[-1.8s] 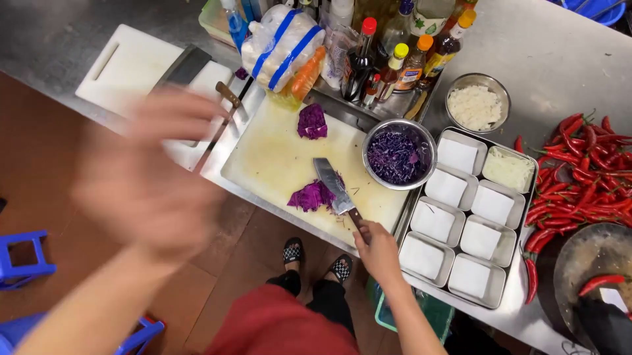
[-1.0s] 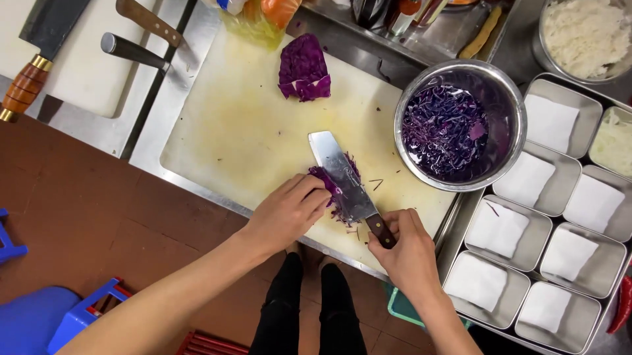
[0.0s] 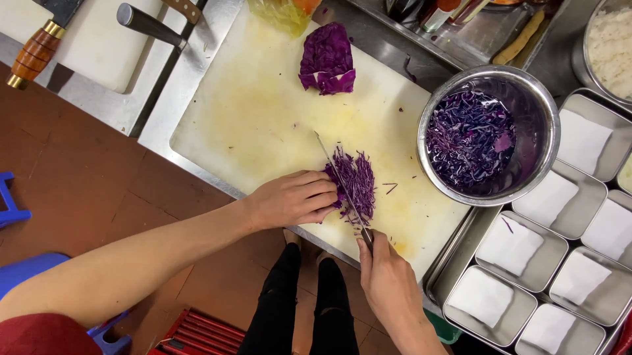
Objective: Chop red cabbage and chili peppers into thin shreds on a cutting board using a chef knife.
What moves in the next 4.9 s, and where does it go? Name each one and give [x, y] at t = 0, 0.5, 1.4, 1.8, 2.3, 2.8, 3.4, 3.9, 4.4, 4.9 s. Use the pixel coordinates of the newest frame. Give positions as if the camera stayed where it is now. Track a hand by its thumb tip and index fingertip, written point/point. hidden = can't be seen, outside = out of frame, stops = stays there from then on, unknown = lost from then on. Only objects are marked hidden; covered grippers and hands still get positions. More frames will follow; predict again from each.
chef knife with wooden handle: [349, 197] [345, 203] [339, 200] [347, 201] [341, 198] [340, 209] [339, 201] [346, 206] [341, 196] [350, 207]
right hand: [359, 245]/[371, 241] [358, 258]/[368, 248] [353, 250]/[363, 251] [359, 259]/[370, 257] [354, 250]/[365, 248] [357, 263]/[367, 256] [353, 251]/[364, 250] [357, 254]/[366, 252] [354, 242]/[362, 236] [366, 260]/[376, 260]

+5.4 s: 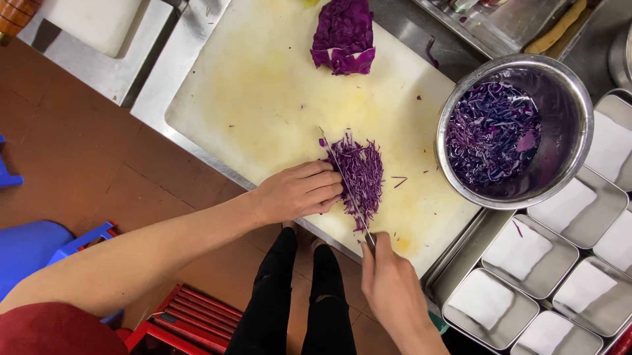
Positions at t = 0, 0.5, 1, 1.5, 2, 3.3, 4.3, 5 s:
chef knife with wooden handle: [352, 195] [349, 184] [351, 181] [354, 180] [355, 187] [408, 256] [400, 251] [357, 195]
folded red cabbage leaf piece: hidden hidden [320, 193] [313, 181] [313, 181] [324, 182] [315, 182] [323, 187]
large torn red cabbage leaf: hidden hidden hidden hidden hidden [320, 173] [298, 130] [258, 107]
small red cabbage scrap: hidden hidden [336, 163] [292, 128] [278, 111] [278, 111] [278, 111] hidden
left hand: [339, 198]/[340, 190] [339, 199]/[340, 191] [336, 191]/[335, 179] [301, 139]/[298, 128] [297, 168]/[298, 143] [338, 202]/[330, 170] [296, 132]/[294, 115] [334, 202]/[326, 188]
right hand: [362, 248]/[373, 250] [355, 234]/[365, 237] [358, 230]/[367, 237] [361, 233]/[367, 237] [362, 242]/[374, 227] [393, 303]/[391, 286] [385, 290]/[375, 293] [369, 236]/[372, 229]

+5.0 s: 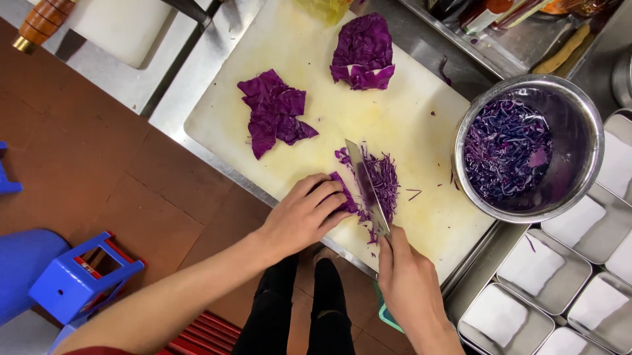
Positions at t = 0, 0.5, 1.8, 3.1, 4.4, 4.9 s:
chef knife with wooden handle: [372, 204] [361, 209] [360, 208] [356, 214] [350, 204] [353, 216]
right hand: [384, 245]/[387, 239] [364, 245]/[369, 236] [362, 246]/[369, 237] [362, 257]/[366, 245] [359, 250]/[362, 235] [362, 257]/[365, 245]

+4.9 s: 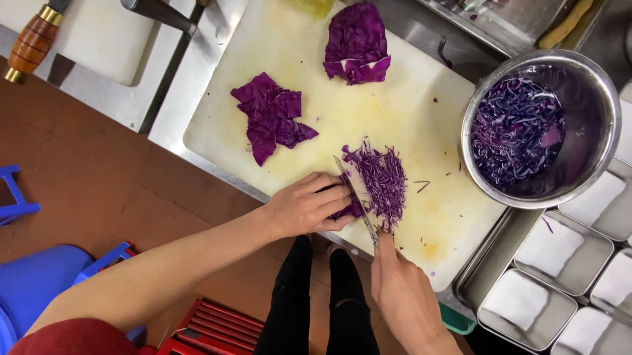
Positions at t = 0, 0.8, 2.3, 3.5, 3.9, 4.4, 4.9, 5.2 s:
chef knife with wooden handle: [363, 214] [355, 194] [355, 195] [363, 211] [354, 199] [360, 212] [356, 202] [352, 197]
right hand: [375, 255]/[378, 242] [368, 238]/[370, 226] [371, 240]/[374, 231] [370, 247]/[376, 237] [369, 245]/[371, 234] [371, 251]/[375, 244] [369, 247]/[371, 236] [365, 239]/[367, 225]

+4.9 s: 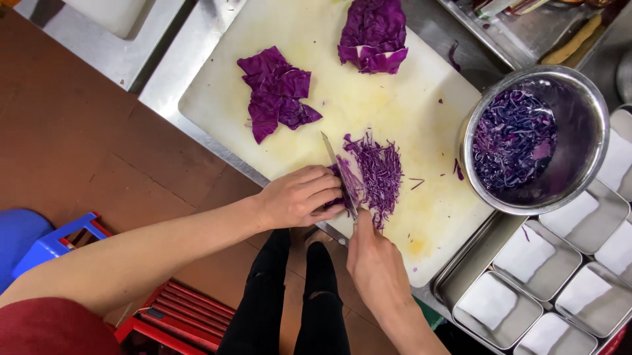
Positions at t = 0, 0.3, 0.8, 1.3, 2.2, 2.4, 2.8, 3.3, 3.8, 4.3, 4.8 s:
chef knife with wooden handle: [347, 191] [344, 186] [347, 194] [352, 202] [348, 205] [344, 191] [348, 208] [342, 190] [337, 187] [338, 200] [333, 193]

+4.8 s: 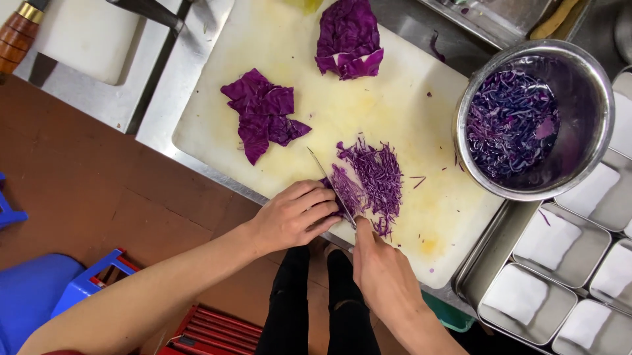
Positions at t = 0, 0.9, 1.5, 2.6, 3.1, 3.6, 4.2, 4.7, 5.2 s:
right hand: [360, 249]/[361, 233] [359, 240]/[357, 217] [362, 241]/[361, 227] [362, 245]/[365, 236] [366, 253]/[367, 234] [360, 246]/[361, 228] [361, 248]/[363, 226] [356, 243]/[358, 218] [365, 245]/[362, 236]

